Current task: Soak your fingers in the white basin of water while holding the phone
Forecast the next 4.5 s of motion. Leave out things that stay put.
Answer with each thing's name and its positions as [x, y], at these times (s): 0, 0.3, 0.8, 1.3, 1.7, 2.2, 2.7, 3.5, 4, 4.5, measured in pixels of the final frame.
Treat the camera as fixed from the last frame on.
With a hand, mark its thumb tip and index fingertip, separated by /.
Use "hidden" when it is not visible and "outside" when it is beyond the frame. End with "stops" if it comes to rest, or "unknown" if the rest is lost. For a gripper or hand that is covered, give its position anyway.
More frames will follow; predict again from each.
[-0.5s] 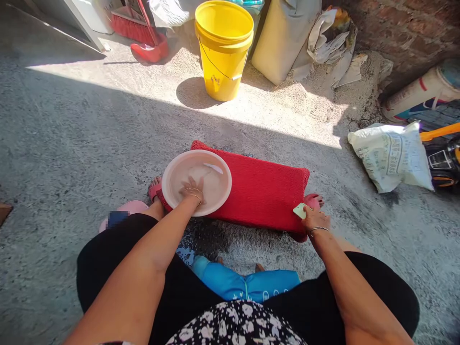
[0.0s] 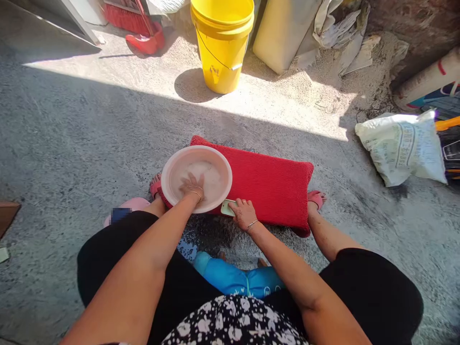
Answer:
light green phone-shaped brush: [231, 208] [301, 217] [232, 217] [294, 222] [236, 196] [310, 209] [256, 203] [295, 208] [257, 187] [291, 189]
right hand: [236, 215]/[231, 206] [303, 222]/[299, 212] [238, 221]/[231, 214] [296, 225]/[292, 217] [241, 202]/[236, 193] [309, 212]/[309, 205] [260, 210]/[254, 201] [298, 215]/[292, 204] [261, 192]/[257, 185] [295, 194]/[290, 187]

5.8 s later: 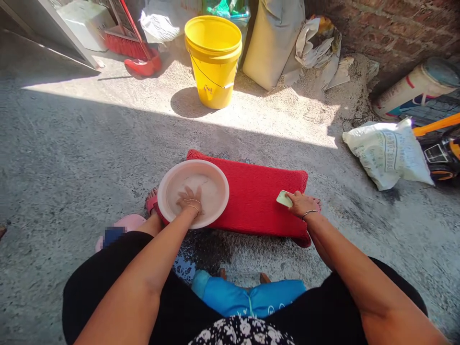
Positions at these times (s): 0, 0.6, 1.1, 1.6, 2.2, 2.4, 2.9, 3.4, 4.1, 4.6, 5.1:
light green phone-shaped brush: [288, 203] [273, 187] [263, 173] [254, 166] [254, 166] [223, 159] [305, 181] [240, 175] [316, 194] [232, 181] [317, 200]

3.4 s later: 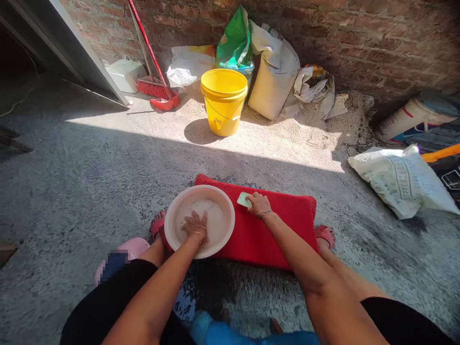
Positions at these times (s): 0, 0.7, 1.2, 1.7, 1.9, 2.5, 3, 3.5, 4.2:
light green phone-shaped brush: [246, 200] [327, 222] [237, 206] [329, 229] [326, 222] [253, 196] [335, 228] [240, 219] [309, 229]
right hand: [249, 208]/[247, 200] [325, 226]/[327, 221] [243, 213]/[239, 206] [327, 234]/[328, 228] [326, 229]/[326, 221] [257, 203]/[254, 196] [335, 234]/[336, 227] [245, 226]/[239, 217] [313, 238]/[309, 228]

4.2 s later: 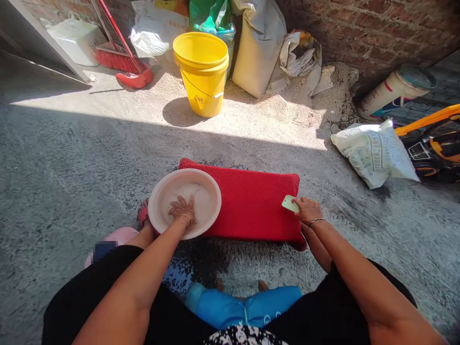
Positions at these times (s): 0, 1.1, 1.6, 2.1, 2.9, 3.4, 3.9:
light green phone-shaped brush: [291, 204] [269, 218] [249, 221] [285, 220] [283, 234] [258, 241] [262, 243]
right hand: [294, 212]/[292, 203] [275, 225]/[269, 213] [254, 229]/[247, 218] [287, 229]/[283, 218] [287, 242]/[279, 230] [265, 246]/[255, 229] [269, 245]/[259, 235]

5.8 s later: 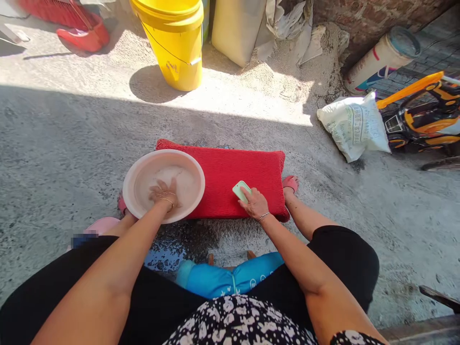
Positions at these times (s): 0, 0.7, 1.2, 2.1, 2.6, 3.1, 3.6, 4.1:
light green phone-shaped brush: [243, 192] [290, 195] [290, 190] [244, 182] [235, 188] [264, 176] [208, 156] [278, 160]
right hand: [242, 200]/[244, 187] [282, 195]/[290, 193] [283, 190]/[289, 189] [244, 189]/[245, 178] [240, 195]/[233, 185] [265, 183]/[264, 174] [212, 162]/[208, 155] [278, 165]/[279, 160]

